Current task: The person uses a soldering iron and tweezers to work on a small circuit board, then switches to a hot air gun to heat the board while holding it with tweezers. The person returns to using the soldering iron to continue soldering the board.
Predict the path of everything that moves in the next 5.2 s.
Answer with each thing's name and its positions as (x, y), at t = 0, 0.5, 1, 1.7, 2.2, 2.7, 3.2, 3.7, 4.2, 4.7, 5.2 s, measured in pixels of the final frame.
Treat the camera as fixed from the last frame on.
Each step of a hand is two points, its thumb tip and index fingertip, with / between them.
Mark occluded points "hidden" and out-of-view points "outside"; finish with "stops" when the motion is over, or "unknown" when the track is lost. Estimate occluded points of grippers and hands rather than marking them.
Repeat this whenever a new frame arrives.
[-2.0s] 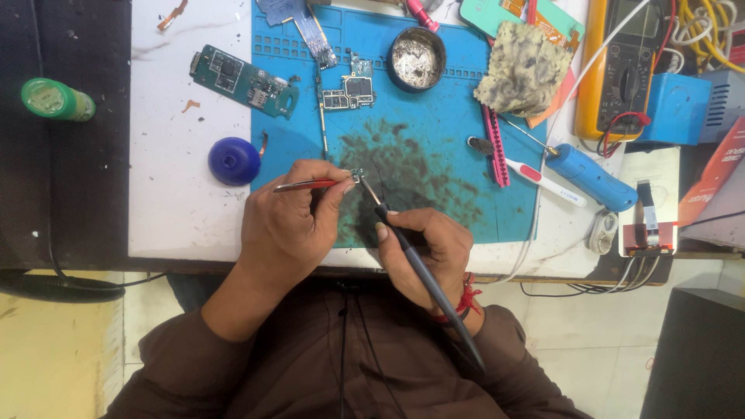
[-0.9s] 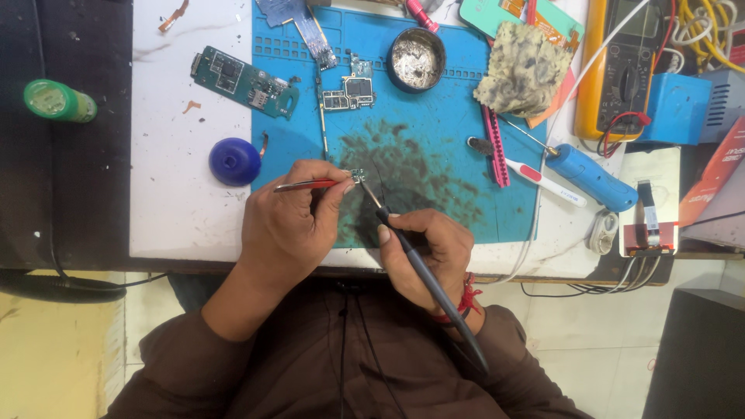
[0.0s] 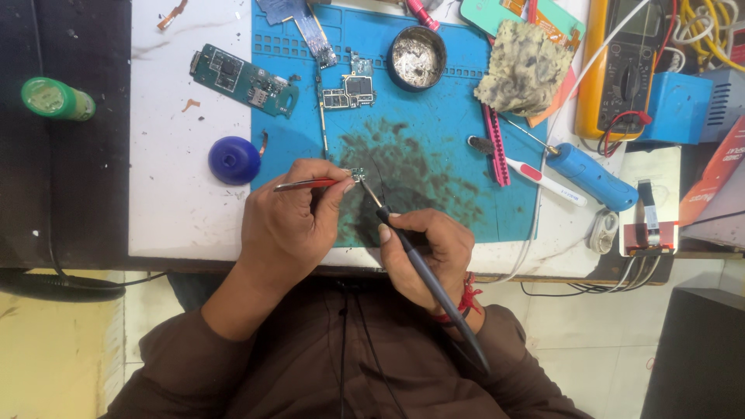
red and white tweezers: (311, 184) (302, 112) (299, 177) (295, 248) (359, 61) (325, 131) (292, 197) (308, 208) stops
left hand: (349, 182)/(336, 177) (338, 120)/(321, 121) unknown
right hand: (387, 226)/(396, 220) (395, 221)/(406, 212) (395, 219)/(408, 210) (389, 222)/(401, 213) (391, 221)/(403, 213) (394, 217)/(406, 210) (391, 217)/(401, 209) (389, 221)/(399, 217) stops

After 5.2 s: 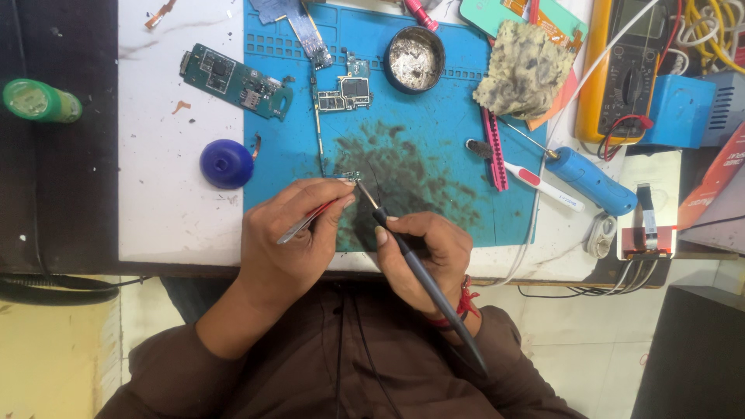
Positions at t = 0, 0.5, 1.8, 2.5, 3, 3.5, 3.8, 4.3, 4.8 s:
grey-handled soldering iron: (413, 261) (413, 262) (415, 263) hidden hidden hidden (387, 257) (351, 232) (389, 195)
red and white tweezers: (306, 220) (306, 220) (308, 217) (308, 217) (302, 230) (306, 221) (234, 229) (222, 230) (242, 211)
phone circuit board with long thin arm: (345, 95) (344, 96) (345, 95) (341, 99) (329, 113) (335, 105) (338, 110) (390, 138) (356, 136)
left hand: (345, 197)/(346, 187) (345, 196)/(346, 187) (347, 198)/(345, 187) (345, 206)/(342, 194) (341, 217)/(338, 203) (340, 212)/(336, 199) (298, 213)/(296, 194) (277, 215)/(273, 197) (301, 203)/(295, 183)
right hand: (383, 230)/(393, 222) (382, 229)/(392, 221) (389, 232)/(397, 223) (571, 314)/(591, 309) (571, 314)/(593, 309) (492, 280)/(523, 265) (354, 222)/(359, 201) (323, 202)/(335, 187) (374, 164)/(376, 136)

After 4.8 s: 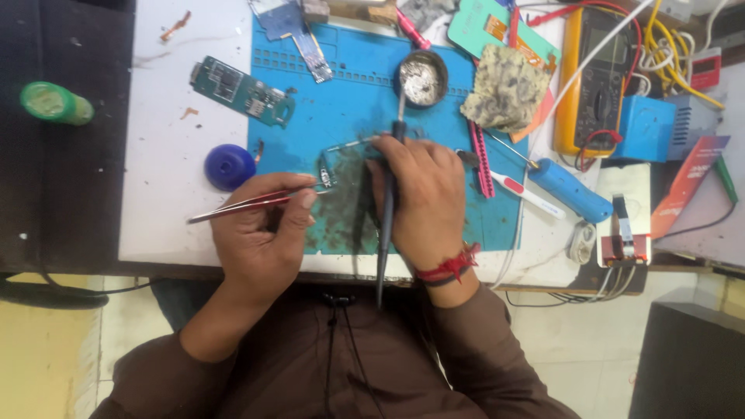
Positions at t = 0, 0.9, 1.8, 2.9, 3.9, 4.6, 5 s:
grey-handled soldering iron: (390, 192) (404, 267) (398, 263) stops
red and white tweezers: (256, 203) (293, 197) (294, 200) (295, 201) (296, 200) (304, 201) (303, 198)
phone circuit board with long thin arm: (359, 142) (409, 173) stops
left hand: (310, 197)/(304, 179) (331, 185)/(326, 175) (332, 187)/(328, 179) stops
right hand: (376, 164)/(379, 138) (372, 233)/(384, 226) (363, 230)/(375, 220) stops

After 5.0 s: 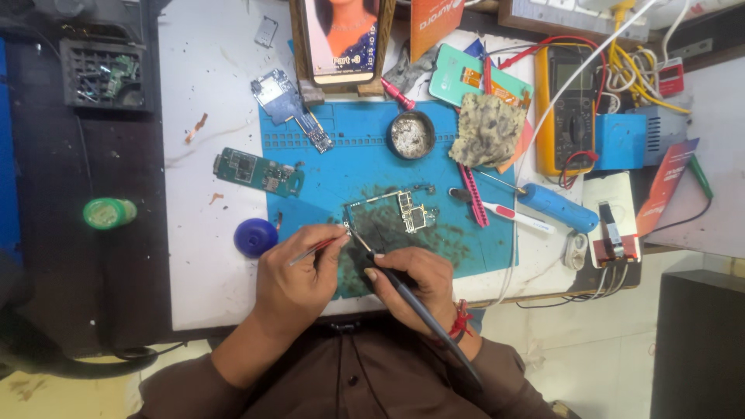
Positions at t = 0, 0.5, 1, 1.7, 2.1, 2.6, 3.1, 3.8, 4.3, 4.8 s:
red and white tweezers: (314, 248) (317, 222) (288, 192) stops
left hand: (343, 239)/(339, 231) (329, 241)/(315, 241) outside (530, 385)/(543, 368) (517, 356)/(525, 341) (478, 345)/(481, 333) (350, 265)/(343, 248) (351, 262)/(343, 236) stops

